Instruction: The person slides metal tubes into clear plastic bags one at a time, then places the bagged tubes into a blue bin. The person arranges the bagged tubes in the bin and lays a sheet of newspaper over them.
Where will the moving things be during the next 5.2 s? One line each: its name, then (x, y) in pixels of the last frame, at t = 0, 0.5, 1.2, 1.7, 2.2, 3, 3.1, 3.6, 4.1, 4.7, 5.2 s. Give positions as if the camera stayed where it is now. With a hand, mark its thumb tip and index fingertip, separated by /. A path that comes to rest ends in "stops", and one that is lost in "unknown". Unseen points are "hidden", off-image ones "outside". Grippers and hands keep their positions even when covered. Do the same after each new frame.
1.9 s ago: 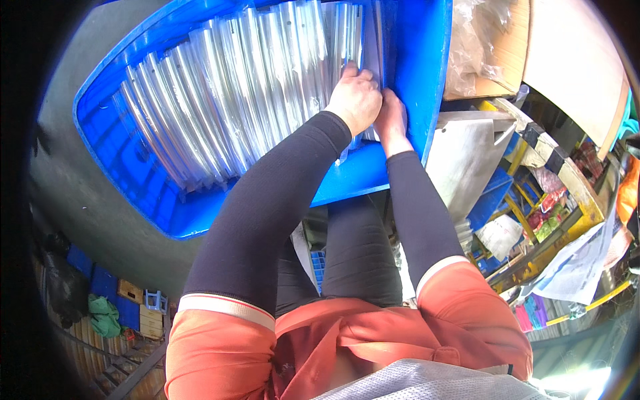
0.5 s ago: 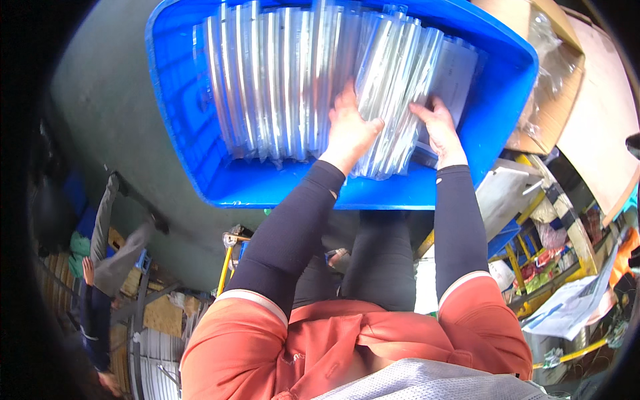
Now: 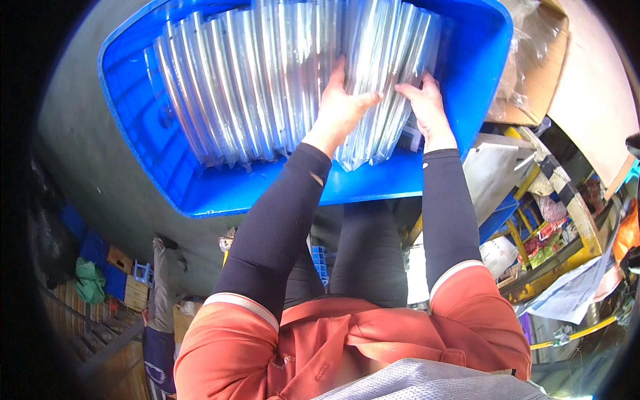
bunch of bagged metal tubes: (386, 82) (403, 76) (426, 92) (426, 92) (407, 92) (408, 76) stops
small handful of bagged metal tubes: hidden hidden hidden hidden hidden (354, 77) (354, 75) (507, 184) (489, 194) (482, 193) (504, 189)
left hand: (379, 100)/(342, 61) (421, 159)/(419, 110) (295, 160)/(283, 134) (285, 168)/(279, 150) (287, 167)/(282, 150) (285, 166)/(280, 148) (286, 165)/(280, 148) (193, 49)/(181, 24) (185, 58)/(184, 28) (180, 63)/(175, 38) (230, 23)/outside
right hand: (394, 86)/(400, 69) (398, 70)/(433, 55) (380, 212)/(369, 156) (390, 83)/(427, 56) (397, 75)/(421, 55) (344, 91)/(395, 62) (329, 92)/(369, 59) (486, 182)/(516, 181) (504, 151)/(530, 160) (509, 135)/(524, 143) (508, 135)/(523, 142)

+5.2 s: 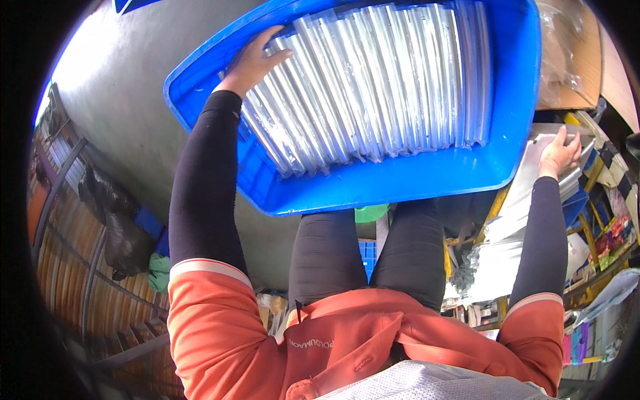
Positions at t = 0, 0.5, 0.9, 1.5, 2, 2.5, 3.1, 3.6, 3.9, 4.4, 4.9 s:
newspaper sheet: (610, 297) (610, 297) (610, 297) (610, 297) (610, 297) (610, 297) (633, 283) hidden (560, 182) (378, 104) (371, 106)
roll of clear packing tape: hidden hidden hidden hidden hidden (614, 282) (614, 282) hidden (612, 335) hidden hidden
left hand: (287, 51)/(278, 26) (365, 39)/(353, 8) (361, 12)/(356, 8) (404, 3)/outside (453, 6)/outside (580, 169)/(577, 131) unknown
right hand: (562, 124)/(578, 131) (556, 119)/(574, 127) (552, 117)/(572, 125) (549, 115)/(570, 121) (545, 111)/(569, 117) (539, 94)/(557, 96) (607, 308)/(608, 309) unknown

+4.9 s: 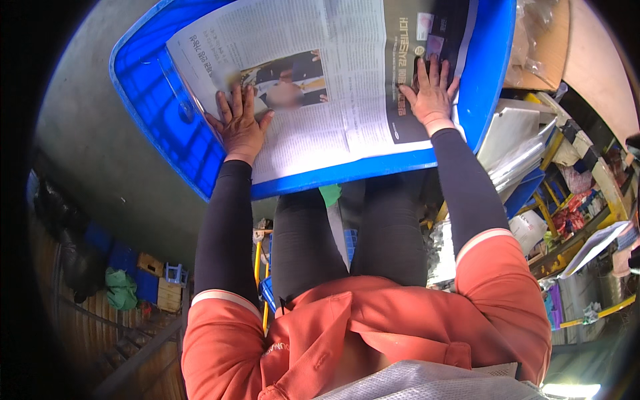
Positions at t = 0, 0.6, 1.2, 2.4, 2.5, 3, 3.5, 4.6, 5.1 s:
small handful of bagged metal tubes: (520, 162) (520, 162) (520, 162) (520, 162) (520, 162) (497, 205) hidden hidden hidden
newspaper sheet: (325, 80) (328, 92) (323, 86) (323, 57) (331, 53) (391, 54) stops
large bundle of bagged metal tubes: (442, 250) (442, 250) (442, 250) (442, 250) (442, 250) (475, 214) (479, 191) (508, 130) (492, 153)
left hand: (270, 113)/(251, 84) (343, 150)/(338, 140) (238, 150)/(237, 146) (263, 127)/(254, 136) (269, 120)/(259, 124) (490, 177)/(500, 154) (504, 184)/(505, 150) (544, 111)/(531, 89) (538, 151)/(516, 132)
right hand: (396, 84)/(414, 52) (357, 142)/(356, 139) (423, 115)/(423, 111) (471, 131)/(473, 114) (490, 139)/(502, 125) (488, 213)/(505, 218) (487, 216)/(502, 221) (520, 171)/(507, 174) (514, 187)/(506, 172)

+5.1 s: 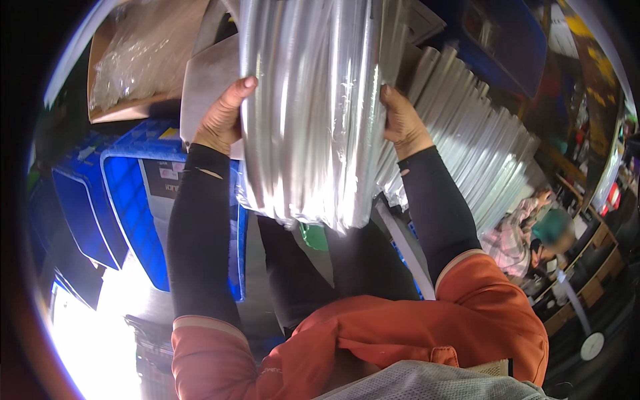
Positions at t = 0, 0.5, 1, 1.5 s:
large bundle of bagged metal tubes: (312, 110) (207, 258) (185, 297) (196, 281)
left hand: (257, 77)/(272, 75) (219, 268)/(217, 210) (204, 306)/(194, 281) (229, 256)/(211, 265)
right hand: (381, 87)/(361, 84) (285, 185)/(270, 163) (169, 242)/(180, 231) (186, 222)/(200, 203)

